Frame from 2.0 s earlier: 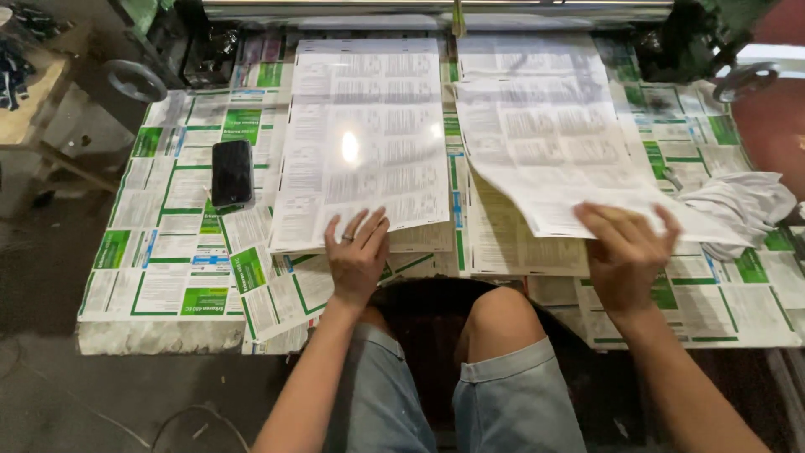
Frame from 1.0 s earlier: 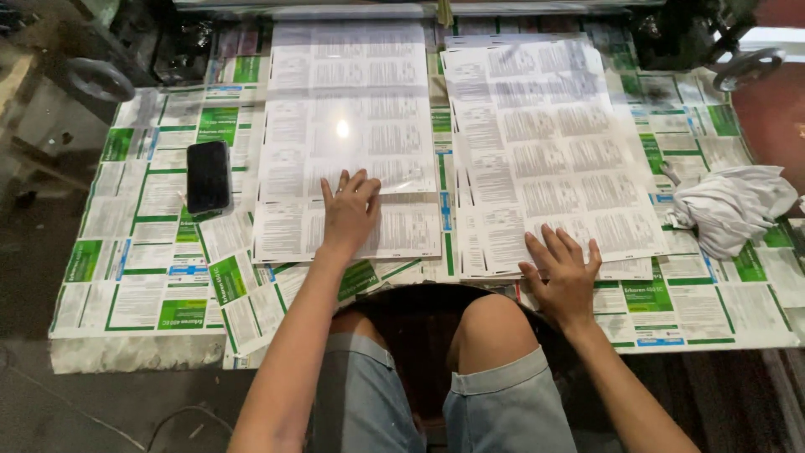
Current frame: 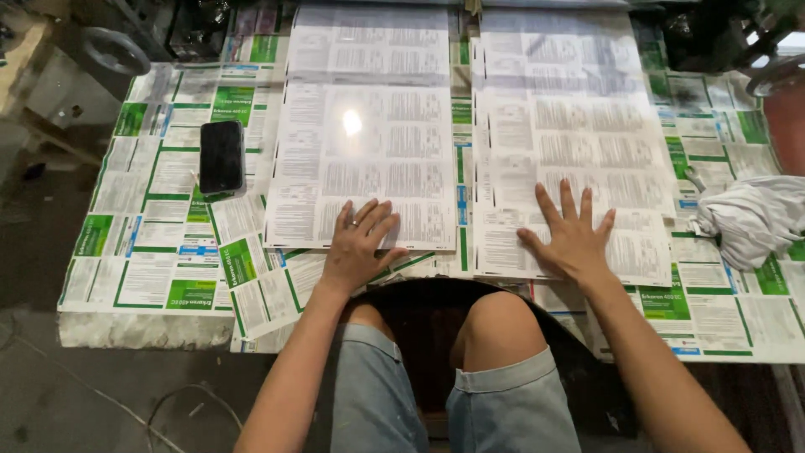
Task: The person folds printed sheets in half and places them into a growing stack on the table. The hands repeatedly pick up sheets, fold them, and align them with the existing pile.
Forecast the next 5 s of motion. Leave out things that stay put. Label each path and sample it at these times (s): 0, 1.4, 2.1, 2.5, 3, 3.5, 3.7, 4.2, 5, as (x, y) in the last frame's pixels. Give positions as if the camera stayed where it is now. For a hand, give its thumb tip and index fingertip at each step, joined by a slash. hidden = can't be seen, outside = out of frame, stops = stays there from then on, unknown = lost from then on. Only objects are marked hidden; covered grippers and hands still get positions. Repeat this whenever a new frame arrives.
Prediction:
glossy printed sheet: (366, 126) (366, 124) (367, 118) (377, 109) (373, 82) (369, 59) (371, 35) (371, 35) hidden
yellow-backed printed sheet: (566, 103) (557, 42) hidden hidden hidden hidden hidden hidden hidden
yellow-backed printed sheet: hidden (568, 155) (581, 126) (582, 137) (578, 138) (578, 138) (576, 119) (551, 77) (543, 29)
left hand: (405, 251)/(393, 217) (385, 231)/(391, 213) (381, 199)/(385, 176) (393, 227)/(399, 203) (394, 184)/(398, 161) (400, 178)/(396, 148) (408, 231)/(397, 195) (406, 248)/(397, 217) (391, 234)/(393, 220)
right hand: (520, 235)/(541, 186) (545, 268)/(529, 238) (616, 199)/(618, 190) (549, 263)/(553, 227) (539, 269)/(554, 230) (535, 272)/(555, 230) (531, 258)/(550, 210) (519, 194)/(533, 150) (544, 276)/(532, 237)

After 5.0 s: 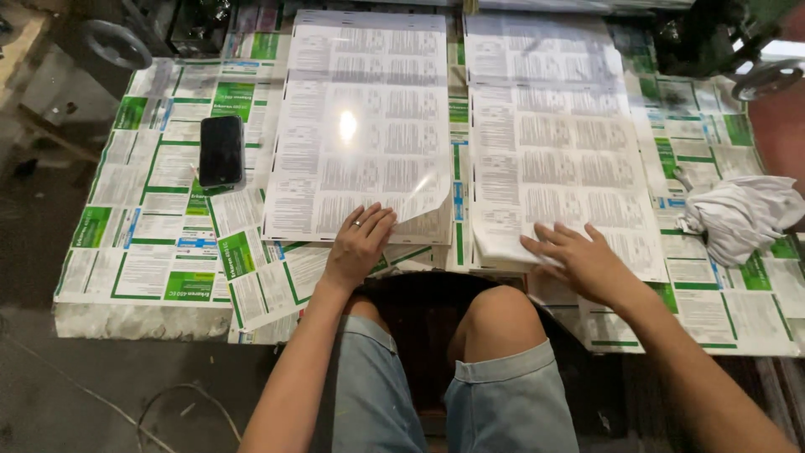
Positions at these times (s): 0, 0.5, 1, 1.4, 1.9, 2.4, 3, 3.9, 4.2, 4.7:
glossy printed sheet: (364, 122) (364, 124) (375, 116) (368, 90) (369, 59) (369, 40) (369, 40) hidden hidden hidden
glossy printed sheet: hidden hidden hidden hidden (363, 138) (363, 138) (363, 138) (359, 126) (361, 124) (361, 108)
yellow-backed printed sheet: (557, 146) (559, 138) (558, 143) (558, 143) (558, 143) (552, 112) (545, 95) (538, 39) hidden hidden
yellow-backed printed sheet: hidden hidden hidden hidden hidden hidden hidden (555, 148) (585, 143) (566, 148)
left hand: (390, 231)/(392, 216) (385, 235)/(391, 210) (391, 223)/(399, 199) (393, 188)/(395, 164) (401, 170)/(396, 133) (410, 259)/(402, 219) (409, 244)/(401, 215) (390, 232)/(400, 217) (387, 230)/(390, 218) (390, 214)/(390, 204)
right hand: (540, 272)/(528, 233) (531, 265)/(526, 234) (529, 253)/(544, 216) (528, 253)/(542, 219) (528, 262)/(547, 221) (514, 229)/(532, 183) (513, 183)/(535, 139) (558, 231)/(565, 231) (569, 240)/(562, 224) (524, 271)/(544, 230)

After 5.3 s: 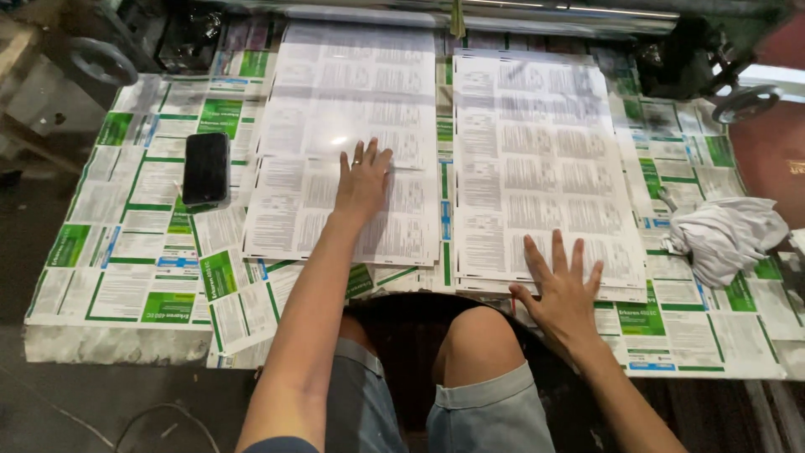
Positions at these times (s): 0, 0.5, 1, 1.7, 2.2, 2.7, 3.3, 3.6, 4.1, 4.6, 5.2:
glossy printed sheet: (352, 88) (361, 55) (361, 55) hidden hidden hidden hidden hidden hidden hidden hidden
glossy printed sheet: hidden (351, 151) (357, 151) (356, 143) (354, 150) (357, 131) (362, 91) (369, 78) (369, 78) hidden hidden
yellow-backed printed sheet: (543, 161) (538, 131) (542, 100) (533, 63) hidden hidden hidden hidden hidden hidden hidden
yellow-backed printed sheet: hidden hidden hidden (550, 169) (550, 159) (542, 171) (542, 171) (537, 157) (540, 123) (543, 107) hidden
left hand: (386, 177)/(388, 158) (395, 270)/(382, 231) (393, 256)/(384, 230) (380, 251)/(387, 231) (391, 269)/(402, 238) (407, 230)/(408, 205) (411, 186)/(410, 154) (406, 252)/(396, 218) (410, 276)/(400, 237) (408, 276)/(404, 240) (389, 280)/(401, 236)
right hand: (508, 287)/(525, 240) (506, 240)/(523, 194) (502, 195)/(523, 154) (512, 273)/(499, 255) (496, 289)/(504, 261) (498, 273)/(511, 237) (496, 282)/(514, 240) (482, 267)/(498, 219) (475, 192)/(494, 153) (474, 266)/(487, 210) (509, 258)/(524, 255)

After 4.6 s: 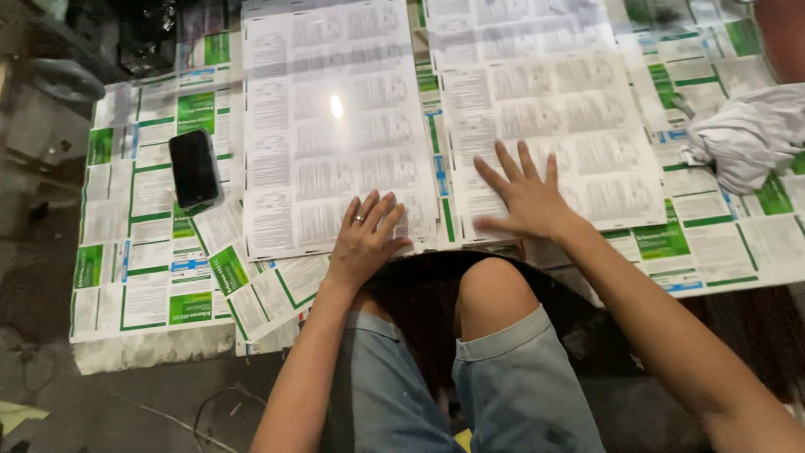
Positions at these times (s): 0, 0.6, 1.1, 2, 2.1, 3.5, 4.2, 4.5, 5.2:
glossy printed sheet: (333, 126) (333, 126) (333, 120) (326, 87) (326, 63) (312, 15) hidden hidden hidden
yellow-backed printed sheet: (543, 120) (544, 110) (543, 108) (546, 101) (546, 101) (501, 31) outside hidden hidden
left hand: (409, 241)/(398, 205) (391, 248)/(394, 202) (375, 221)/(379, 192) (378, 186)/(384, 163) (378, 163)/(385, 142) (392, 230)/(380, 204) (369, 201)/(367, 198) (373, 203)/(372, 197) (373, 234)/(376, 201)
right hand: (475, 219)/(481, 158) (509, 204)/(525, 199) (515, 194)/(521, 201) (515, 246)/(527, 200) (514, 249)/(527, 201) (479, 169)/(498, 114) (526, 272)/(502, 215) (515, 263)/(505, 228) (516, 226)/(512, 219)

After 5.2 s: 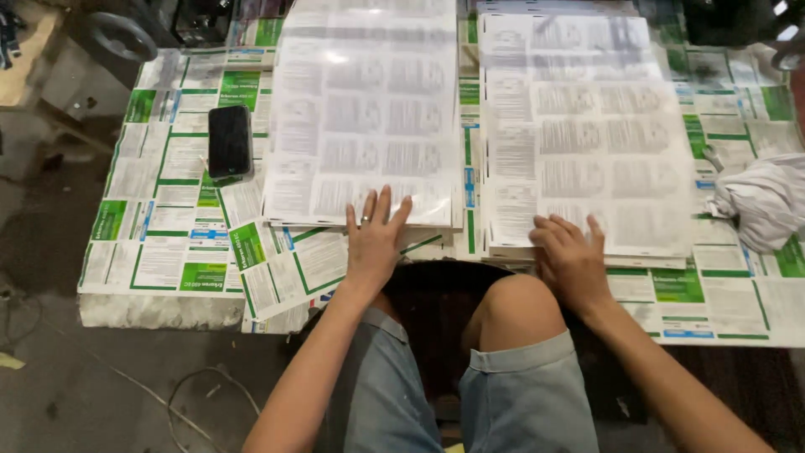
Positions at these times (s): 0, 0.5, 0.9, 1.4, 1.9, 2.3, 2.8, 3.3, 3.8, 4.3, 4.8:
glossy printed sheet: (365, 108) (373, 82) (372, 63) (374, 37) (374, 37) hidden hidden hidden hidden hidden hidden
glossy printed sheet: hidden hidden hidden (370, 114) (370, 114) (373, 104) (366, 105) (363, 114) (360, 103) (367, 90) (373, 80)
yellow-backed printed sheet: (581, 128) (584, 127) (571, 120) (569, 118) (565, 69) (563, 54) (559, 34) hidden hidden hidden hidden
yellow-backed printed sheet: hidden hidden hidden hidden hidden hidden (572, 133) (597, 129) (580, 122) (571, 120) (571, 120)
left hand: (398, 229)/(407, 198) (410, 190)/(412, 163) (419, 162)/(418, 135) (422, 212)/(405, 172) (421, 226)/(412, 196) (410, 216)/(412, 201) (407, 216)/(405, 207) (402, 223)/(413, 199) (393, 216)/(399, 186) (403, 184)/(406, 161) (408, 152)/(411, 129)
right hand: (543, 244)/(541, 236) (539, 242)/(544, 239) (538, 245)/(536, 236) (528, 265)/(544, 221) (522, 189)/(539, 138) (511, 174)/(531, 122) (534, 253)/(521, 214) (580, 216)/(574, 209) (542, 244)/(565, 208) (534, 252)/(552, 215) (533, 252)/(550, 211)

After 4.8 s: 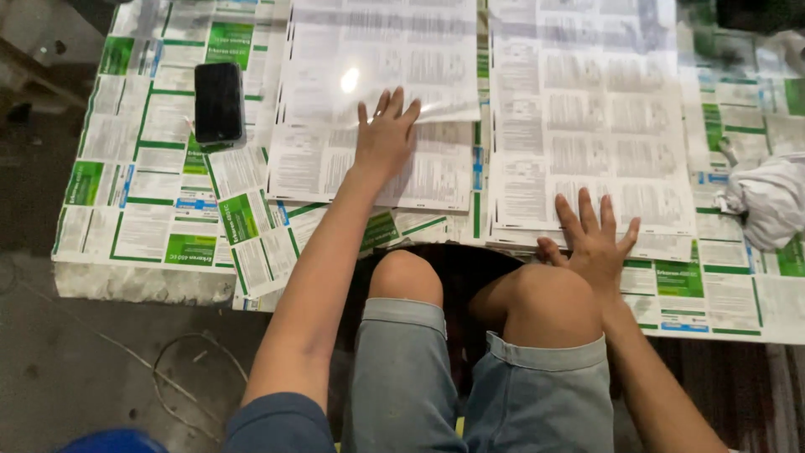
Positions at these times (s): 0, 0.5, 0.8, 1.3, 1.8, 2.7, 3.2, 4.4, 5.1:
glossy printed sheet: (381, 44) (390, 19) (390, 19) hidden hidden hidden hidden hidden hidden
glossy printed sheet: hidden (380, 95) (380, 95) (375, 85) (378, 79) (374, 43) (379, 34) hidden hidden
yellow-backed printed sheet: (586, 101) (586, 101) (582, 69) (587, 59) hidden hidden hidden hidden hidden
yellow-backed printed sheet: hidden hidden hidden (589, 132) (599, 95) (583, 95) (583, 95) (584, 54) (583, 48)
left hand: (413, 127)/(417, 102) (414, 206)/(410, 166) (407, 210)/(402, 167) (399, 199)/(403, 169) (391, 164)/(404, 135) (410, 148)/(417, 120) (411, 119)/(417, 84) (397, 202)/(393, 161) (392, 198)/(390, 165)
right hand: (539, 241)/(560, 199) (522, 222)/(545, 174) (518, 163)/(539, 116) (510, 200)/(527, 134) (568, 193)/(562, 181) (540, 217)/(555, 188) (542, 217)/(557, 191) (528, 141)/(554, 92) (530, 257)/(520, 189)

